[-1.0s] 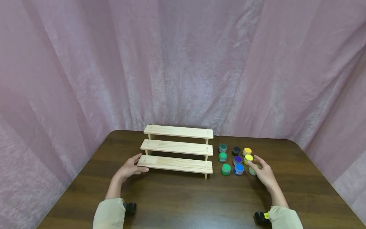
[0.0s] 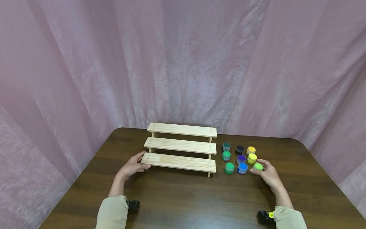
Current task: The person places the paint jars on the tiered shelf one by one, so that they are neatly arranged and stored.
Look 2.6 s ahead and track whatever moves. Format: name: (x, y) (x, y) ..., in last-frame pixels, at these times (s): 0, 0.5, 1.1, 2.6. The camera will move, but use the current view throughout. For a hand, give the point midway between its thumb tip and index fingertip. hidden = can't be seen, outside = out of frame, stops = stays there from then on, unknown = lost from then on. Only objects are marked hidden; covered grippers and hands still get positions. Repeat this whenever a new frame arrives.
lime green paint jar: (258, 169) (258, 169) (260, 168) (241, 138)
right hand: (252, 164) (253, 166) (254, 164) (236, 134)

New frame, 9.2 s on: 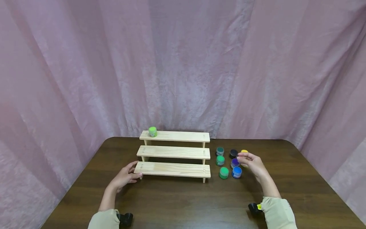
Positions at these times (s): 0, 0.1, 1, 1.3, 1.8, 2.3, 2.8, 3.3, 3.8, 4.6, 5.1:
blue paint jar: (237, 172) (237, 172) (237, 172) (237, 172) (237, 172) (236, 173) (237, 173) (238, 171) (237, 170) (233, 161) (230, 153)
right hand: (235, 156) (235, 157) (237, 167) (237, 168) (235, 169) (234, 170) (235, 170) (236, 169) (235, 167) (232, 159) (228, 151)

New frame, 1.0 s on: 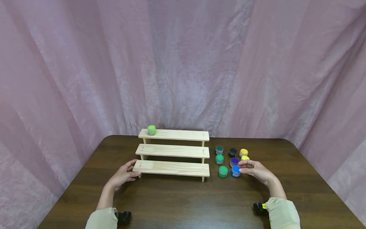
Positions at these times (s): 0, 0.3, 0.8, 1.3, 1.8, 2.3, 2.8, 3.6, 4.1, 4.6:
blue paint jar: (236, 171) (236, 171) (236, 171) (235, 172) (236, 172) (237, 170) (236, 169) (232, 160) (229, 152) (227, 148)
right hand: (236, 166) (236, 167) (234, 168) (233, 169) (234, 169) (235, 168) (234, 166) (232, 158) (228, 150) (226, 145)

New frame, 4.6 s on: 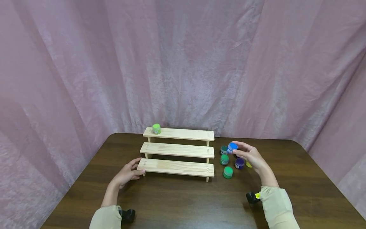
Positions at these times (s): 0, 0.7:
blue paint jar: (232, 148) (227, 142)
right hand: (231, 146) (225, 139)

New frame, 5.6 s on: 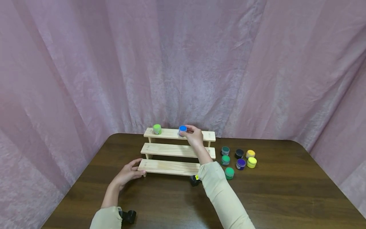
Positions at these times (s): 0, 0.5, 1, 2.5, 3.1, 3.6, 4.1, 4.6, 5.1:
right hand: (180, 129) (181, 129) (185, 128) (205, 138) (218, 143) (224, 151) (224, 154) (224, 158) (223, 166)

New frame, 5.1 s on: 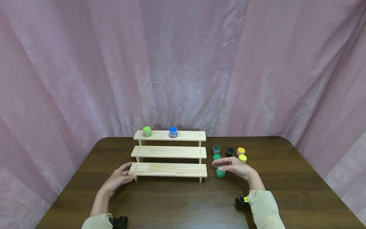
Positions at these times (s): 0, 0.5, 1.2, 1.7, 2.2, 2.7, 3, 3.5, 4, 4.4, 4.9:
green paint jar: (220, 172) (220, 172) (220, 172) (220, 172) (220, 171) (220, 170) (220, 170) (220, 169) (220, 168) (220, 165) (220, 163)

